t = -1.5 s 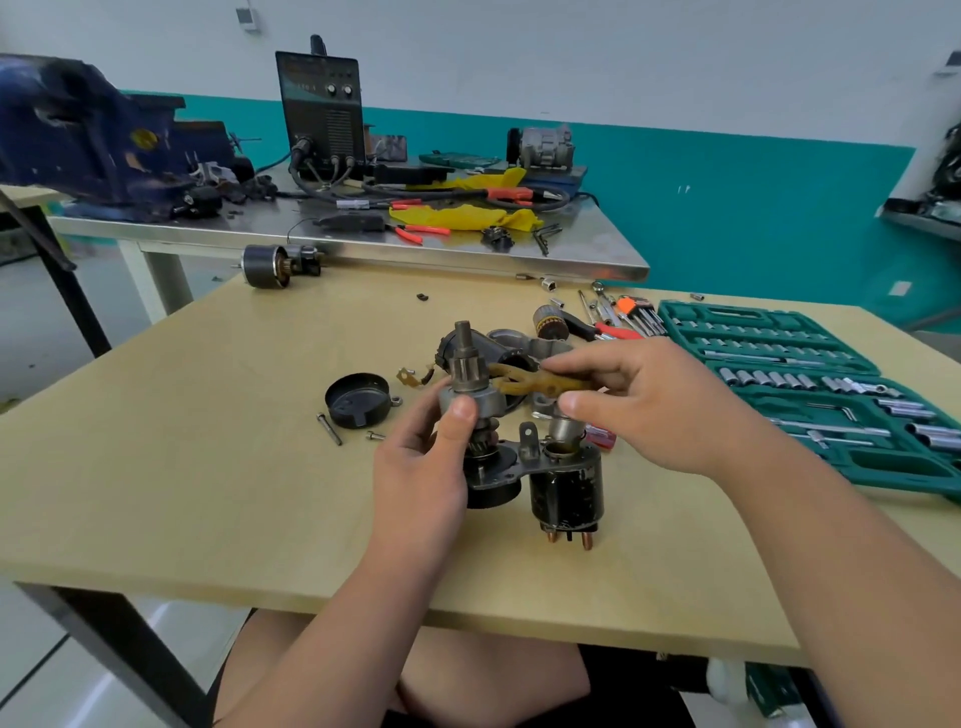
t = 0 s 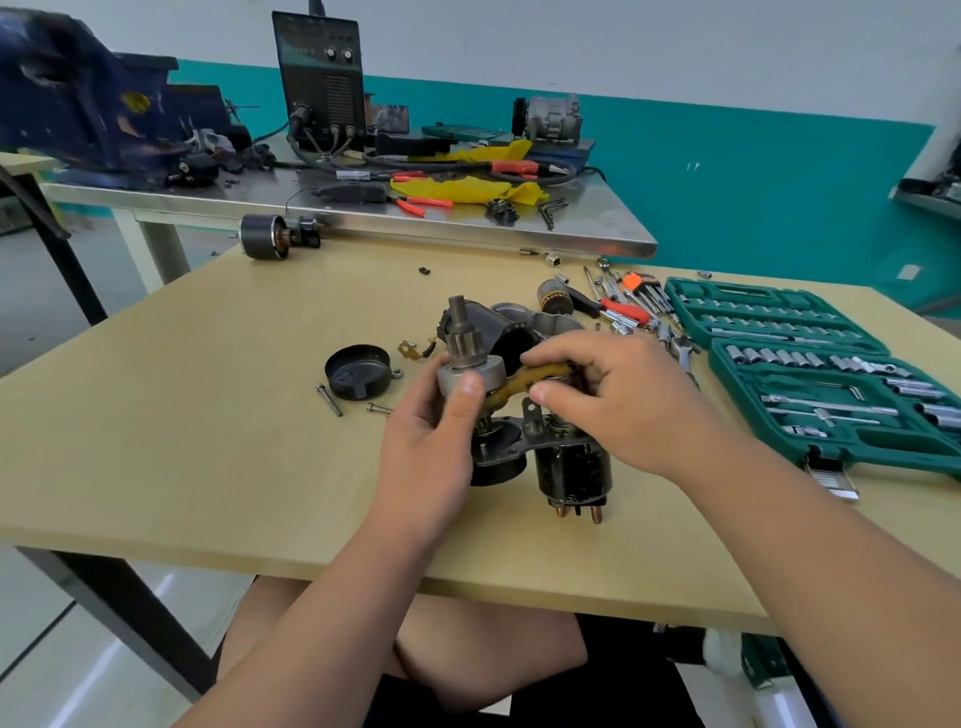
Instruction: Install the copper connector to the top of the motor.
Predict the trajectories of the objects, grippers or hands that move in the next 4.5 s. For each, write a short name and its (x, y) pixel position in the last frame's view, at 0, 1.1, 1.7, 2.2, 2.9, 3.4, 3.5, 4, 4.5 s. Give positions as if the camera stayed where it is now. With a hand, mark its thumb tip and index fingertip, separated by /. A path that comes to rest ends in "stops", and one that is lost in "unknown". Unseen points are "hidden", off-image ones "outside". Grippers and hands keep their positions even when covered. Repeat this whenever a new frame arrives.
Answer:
starter drive assembly with pinion shaft and black solenoid: (522, 428) (578, 416) (578, 408) (588, 405) (626, 419) (623, 429) (625, 429) (626, 432) (617, 347)
yellowish plastic fork lever: (529, 381) (598, 372) (603, 369) (608, 367) (653, 382) (644, 401) (644, 407) (652, 419) (640, 319)
left hand: (496, 373)/(494, 360) (565, 386)/(556, 341) (571, 380)/(558, 335) (590, 369)/(576, 327) (637, 385)/(623, 326) (617, 388)/(609, 344) (624, 395)/(614, 345) (632, 411)/(602, 343) (421, 345)/(394, 291)
right hand: (527, 385)/(506, 358) (603, 393)/(591, 347) (604, 380)/(616, 353) (615, 395)/(601, 348) (679, 388)/(674, 367) (684, 395)/(652, 399) (682, 399)/(662, 425) (606, 474)/(665, 427) (618, 351)/(661, 316)

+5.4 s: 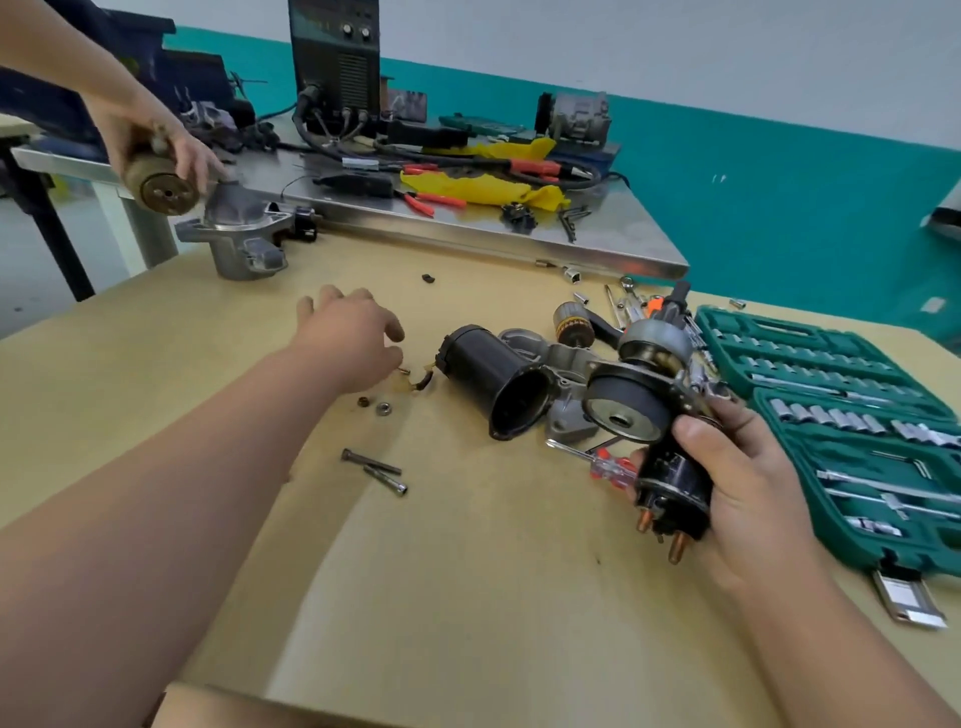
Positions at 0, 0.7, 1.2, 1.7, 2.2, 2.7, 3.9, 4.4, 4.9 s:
starter drive assembly with pinion shaft and black solenoid: (655, 420) (643, 443) (650, 467) (648, 470) (611, 474) (618, 477) (641, 484) (648, 485) (540, 489)
yellowish plastic fork lever: hidden (653, 420) (648, 428) (644, 435) (639, 442) hidden (670, 446) (663, 451) (544, 442)
left hand: (396, 345)/(398, 333) (622, 383)/(609, 391) (598, 409)/(596, 444) (615, 420)/(585, 444) (618, 457)/(610, 429) (647, 447)/(635, 421) (662, 424)/(660, 375) (619, 427)/(608, 409) (484, 422)/(541, 407)
right hand: (671, 431)/(693, 399) (602, 464)/(664, 421) (586, 479)/(645, 437) (593, 480)/(637, 431) (595, 494)/(637, 441) (609, 493)/(665, 453) (636, 491)/(684, 432) (657, 514)/(691, 425) (606, 438)/(582, 421)

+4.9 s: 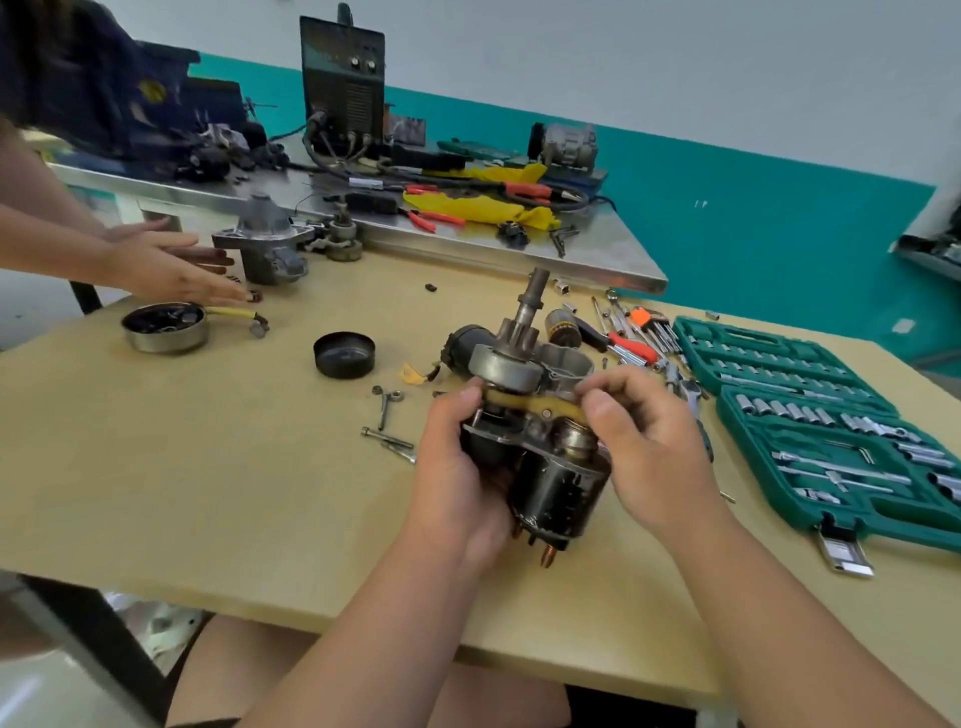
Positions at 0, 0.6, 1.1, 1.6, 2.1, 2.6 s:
starter drive assembly with pinion shaft and black solenoid: (533, 443) (414, 441) (424, 446) (398, 456) (409, 461) (419, 469)
yellowish plastic fork lever: (536, 405) (403, 399) (424, 406) (390, 418) (408, 422) (420, 429)
black cylindrical motor casing with copper connector: (468, 350) (490, 374) (517, 381) (508, 381) stops
left hand: (489, 387)/(534, 381) (338, 395)/(384, 387) (360, 396)/(419, 382) (327, 419)/(376, 399) (338, 418)/(393, 396) (343, 424)/(399, 401)
right hand: (584, 400)/(566, 389) (448, 367)/(474, 320) (503, 362)/(520, 344) (428, 352)/(431, 320) (556, 301)/(568, 283) (571, 335)/(568, 329)

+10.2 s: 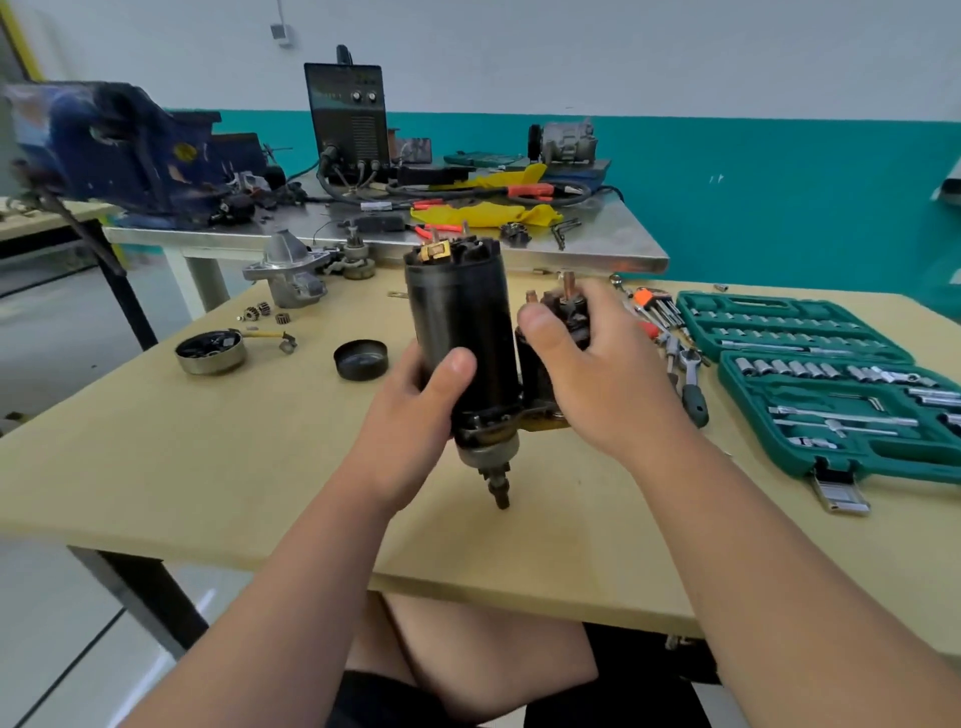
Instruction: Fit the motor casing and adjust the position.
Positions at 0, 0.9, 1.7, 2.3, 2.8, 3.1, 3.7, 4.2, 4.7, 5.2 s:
starter drive assembly with pinion shaft and black solenoid: (529, 408) (522, 397) (550, 415) (556, 402) (554, 401) (553, 397) (561, 402) (563, 405) stops
yellowish plastic fork lever: (541, 423) (526, 412) (550, 431) (559, 428) (557, 423) (555, 419) (563, 422) stops
black cylindrical motor casing with copper connector: (463, 330) (482, 316) (515, 325) (509, 332) (497, 334) (518, 314) (504, 311) (500, 317) (509, 329) (520, 316)
left hand: (478, 355)/(488, 336) (504, 344)/(496, 327) (521, 389)/(516, 329) (501, 319)/(532, 310) (526, 340)/(523, 302) (546, 299)/(547, 282) (517, 285)/(529, 275) (522, 300)/(527, 268) (497, 297)/(531, 289) (540, 295)/(552, 273)
right hand: (526, 304)/(536, 311) (526, 299)/(518, 300) (581, 323)/(569, 320) (578, 347)/(579, 312) (565, 343)/(564, 316) (571, 331)/(573, 312) (577, 340)/(577, 317) (581, 343)/(582, 316) (576, 350)/(580, 318) (584, 342)/(584, 314)

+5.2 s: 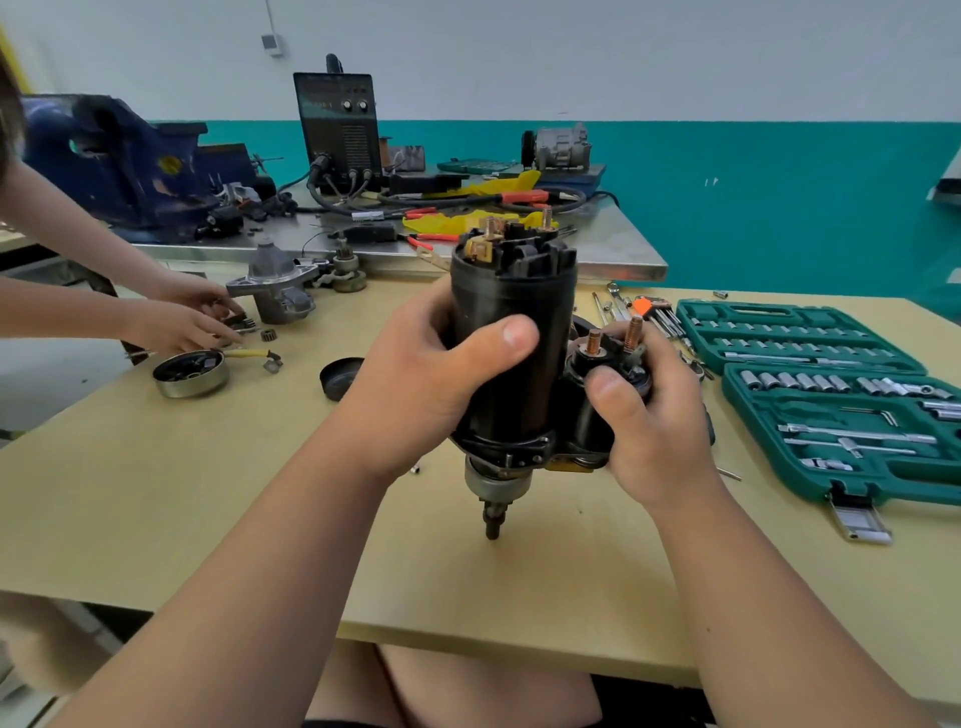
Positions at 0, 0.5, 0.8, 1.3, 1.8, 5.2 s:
starter drive assembly with pinion shaft and black solenoid: (556, 444) (546, 447) (546, 444) (540, 444) (541, 446) (471, 466)
black cylindrical motor casing with copper connector: (510, 345) (495, 348) (483, 334) (482, 357) (491, 358) (460, 349)
left hand: (531, 324)/(544, 296) (542, 336)/(539, 288) (546, 268)/(502, 249) (519, 324)/(503, 277) (555, 346)/(505, 262) (433, 416)/(480, 404)
right hand: (581, 369)/(581, 338) (575, 373)/(572, 342) (572, 369)/(572, 341) (566, 374)/(566, 343) (567, 374)/(571, 347) (449, 315)/(472, 263)

